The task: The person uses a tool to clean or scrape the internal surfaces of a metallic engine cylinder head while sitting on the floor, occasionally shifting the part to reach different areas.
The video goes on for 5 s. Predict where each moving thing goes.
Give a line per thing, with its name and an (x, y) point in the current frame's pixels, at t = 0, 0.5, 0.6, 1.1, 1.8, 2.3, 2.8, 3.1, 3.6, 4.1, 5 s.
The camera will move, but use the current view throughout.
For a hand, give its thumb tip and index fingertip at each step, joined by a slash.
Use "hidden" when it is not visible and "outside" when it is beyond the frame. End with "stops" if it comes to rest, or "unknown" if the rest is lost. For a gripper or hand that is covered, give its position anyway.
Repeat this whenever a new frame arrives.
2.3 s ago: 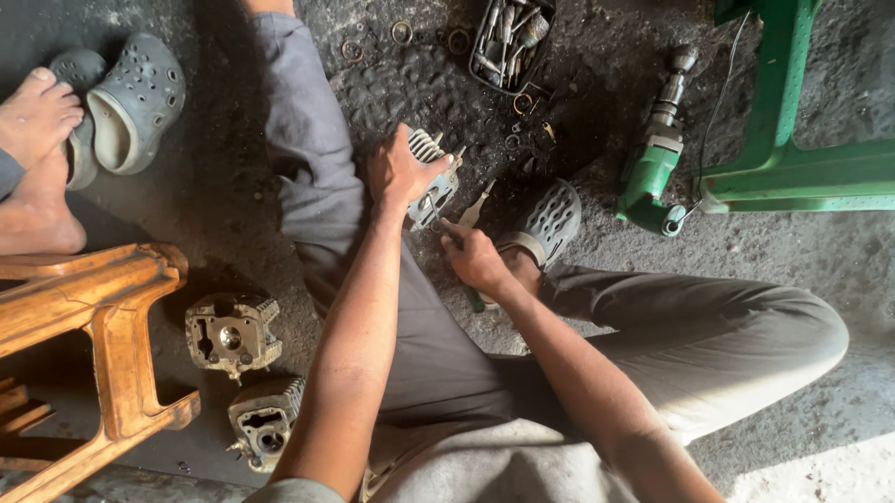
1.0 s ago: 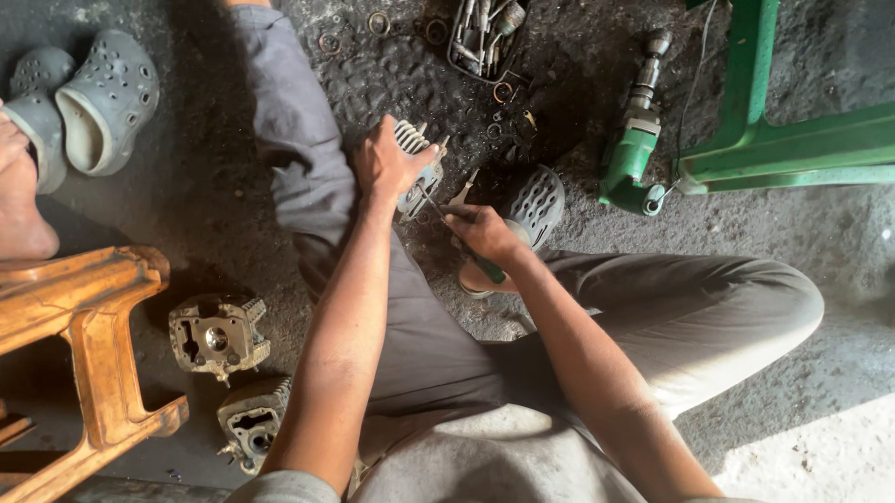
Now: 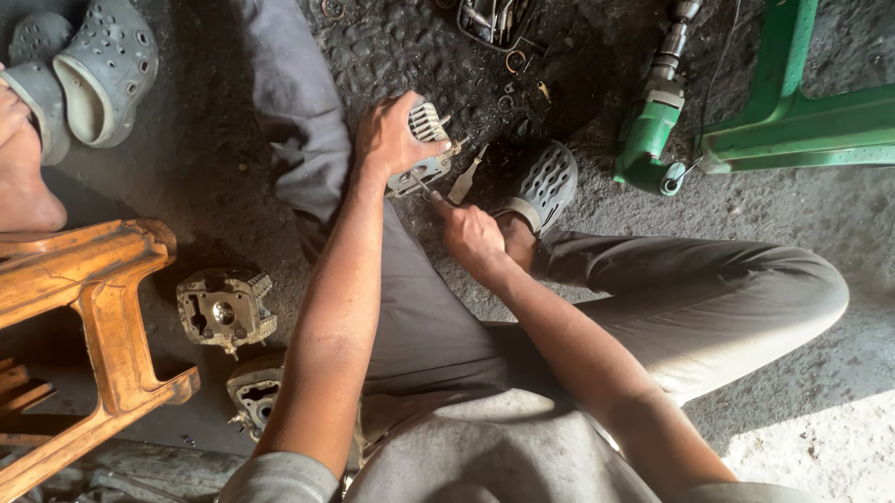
green-handled scraper tool: (450, 212) (449, 211) (458, 211) (464, 208) (446, 216) (448, 232) (446, 230) (449, 229) (449, 225) (450, 228) (445, 244)
left hand: (441, 146)/(419, 108) (439, 144)/(418, 109) (439, 143)/(416, 107) (441, 142)/(416, 112) (440, 143)/(417, 112) (441, 143)/(416, 117) (441, 142)/(415, 117) (443, 142)/(417, 115) (443, 143)/(417, 116) (444, 143)/(417, 116) (456, 132)/(420, 102)
right hand: (458, 218)/(433, 193) (456, 209)/(429, 184) (459, 213)/(433, 192) (465, 215)/(440, 188) (444, 211)/(431, 196) (432, 213)/(425, 202) (435, 215)/(427, 203) (433, 214)/(426, 205) (437, 211)/(429, 198) (437, 220)/(430, 215) (438, 228)/(435, 231)

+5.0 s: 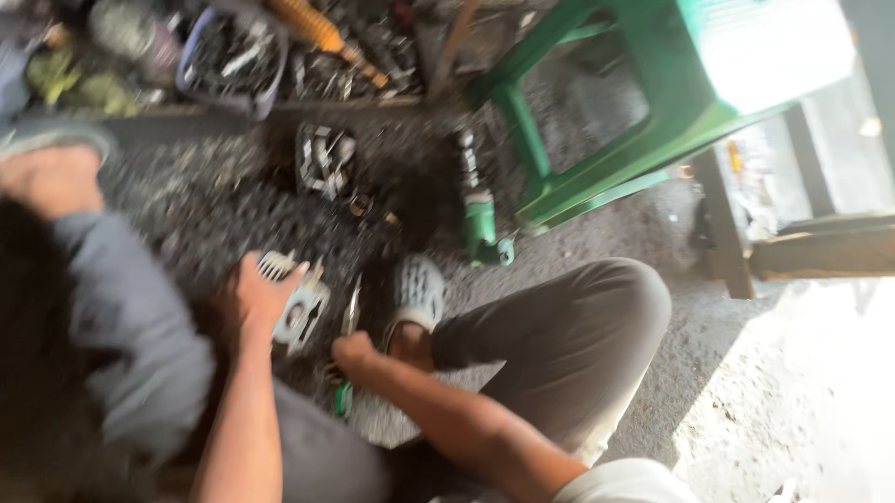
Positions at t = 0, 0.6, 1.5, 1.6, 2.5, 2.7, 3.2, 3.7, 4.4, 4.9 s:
finned metal cylinder head: (294, 300) (297, 301) (315, 274) (315, 277) (299, 288) (306, 281) (308, 281) (304, 285) stops
green-handled scraper tool: (345, 366) (340, 338) hidden hidden hidden (261, 248) (267, 244) (294, 249) (315, 251) (249, 277)
left hand: (303, 271)/(261, 258) (274, 275)/(248, 293) (299, 302)/(274, 302) (303, 306)/(274, 303) (324, 291)/(274, 317) (331, 293)/(280, 318) stops
right hand: (332, 354)/(331, 358) (328, 328)/(332, 327) (283, 230)/(283, 220) (297, 239)/(296, 230) (244, 269)/(253, 264) (265, 253)/(265, 226) (258, 245)/(268, 220) (309, 238)/(321, 223) (327, 255)/(343, 244) (234, 272)/(232, 251)

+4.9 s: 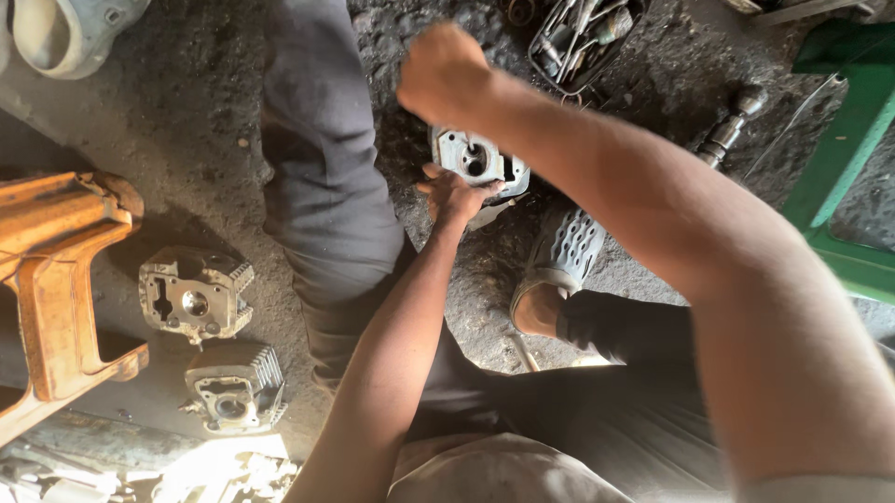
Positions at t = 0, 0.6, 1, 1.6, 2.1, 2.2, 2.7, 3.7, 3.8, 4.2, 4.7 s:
finned metal cylinder head: (478, 161) (476, 160) (483, 158) (465, 139) (475, 165) (476, 167) (500, 168) stops
green-handled scraper tool: (463, 126) (455, 132) (483, 109) (507, 167) (525, 210) (527, 217) (514, 238) (508, 238) (520, 222) (543, 209) (547, 205)
left hand: (499, 185)/(436, 172) (498, 189)/(435, 173) (500, 193)/(432, 173) (497, 180)/(433, 160) (483, 223)/(449, 176) (474, 228)/(430, 173) (487, 219)/(445, 129) (488, 218)/(441, 127) stops
right hand: (452, 110)/(468, 85) (414, 106)/(424, 92) (499, 87)/(506, 79) (499, 126)/(502, 129) (512, 210)/(538, 199) (517, 216)/(544, 204) (520, 246)/(533, 235) (517, 250)/(523, 232) (536, 231)/(536, 228) (557, 222)/(560, 230) (547, 211)/(563, 214)

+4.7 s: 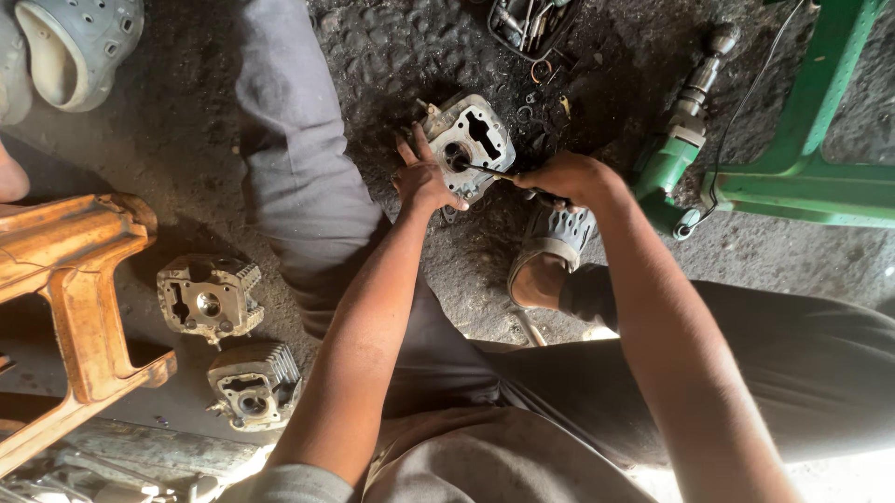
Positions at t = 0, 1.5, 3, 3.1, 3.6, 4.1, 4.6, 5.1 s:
finned metal cylinder head: (466, 148) (471, 146) (452, 180) (451, 181) (445, 179) (446, 178) (445, 184) (446, 167)
green-handled scraper tool: (515, 179) (476, 197) (502, 176) (497, 184) (500, 151) (519, 169) (522, 196) (510, 203)
left hand: (464, 207)/(408, 125) (465, 203)/(412, 119) (462, 204)/(393, 180) stops
right hand: (513, 183)/(533, 187) (474, 249)/(474, 241) (525, 172)/(520, 174) (517, 168)/(516, 174) (502, 152)/(539, 128) (513, 175)/(539, 159) (519, 194)/(537, 187) (508, 210)/(534, 224)

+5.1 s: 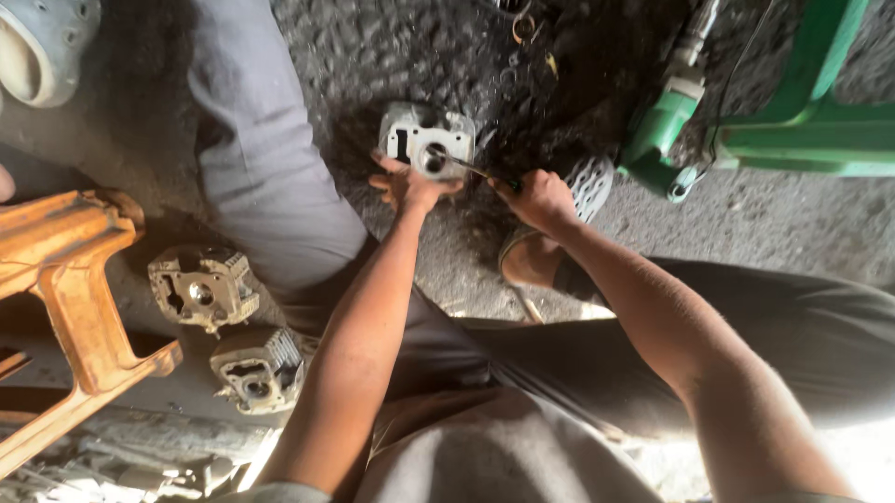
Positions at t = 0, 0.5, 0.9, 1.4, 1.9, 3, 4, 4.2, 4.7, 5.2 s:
finned metal cylinder head: (428, 145) (424, 149) (413, 145) (415, 176) (428, 162) (429, 147) (422, 148) (420, 147) (416, 143) (412, 139)
green-handled scraper tool: (495, 180) (452, 154) hidden hidden hidden (414, 110) (482, 147) (467, 170) (481, 173) (490, 167)
right hand: (493, 188)/(523, 201) (480, 166)/(491, 163) (451, 148)/(454, 143) (382, 128)/(387, 117) (388, 149)/(380, 133) (387, 133)/(396, 118) (492, 159)/(509, 166) (477, 181)/(490, 188) (484, 184)/(507, 190) (496, 180)/(510, 194)

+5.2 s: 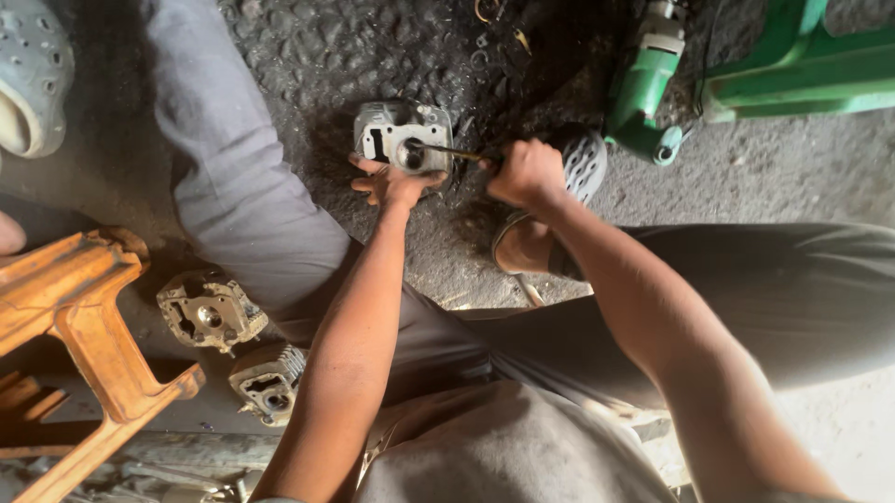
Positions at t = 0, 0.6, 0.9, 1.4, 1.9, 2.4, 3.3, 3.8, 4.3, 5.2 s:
green-handled scraper tool: (484, 161) (473, 178) (470, 196) (481, 175) (472, 168) (446, 101) (393, 104) (363, 105) (400, 101) hidden
left hand: (441, 178)/(351, 158) (440, 181)/(380, 148) (441, 184)/(397, 162) (437, 180)/(357, 159) (441, 181)/(352, 163) (443, 185)/(356, 167) (448, 169)/(360, 159) stops
right hand: (491, 173)/(508, 185) (489, 192)/(502, 194) (476, 208)/(492, 209) (490, 188)/(508, 191) (483, 170)/(497, 174) (443, 99)/(455, 52) (272, 90)/(300, 101) (291, 75)/(312, 83) (408, 68)/(421, 61) (391, 108)/(402, 83)

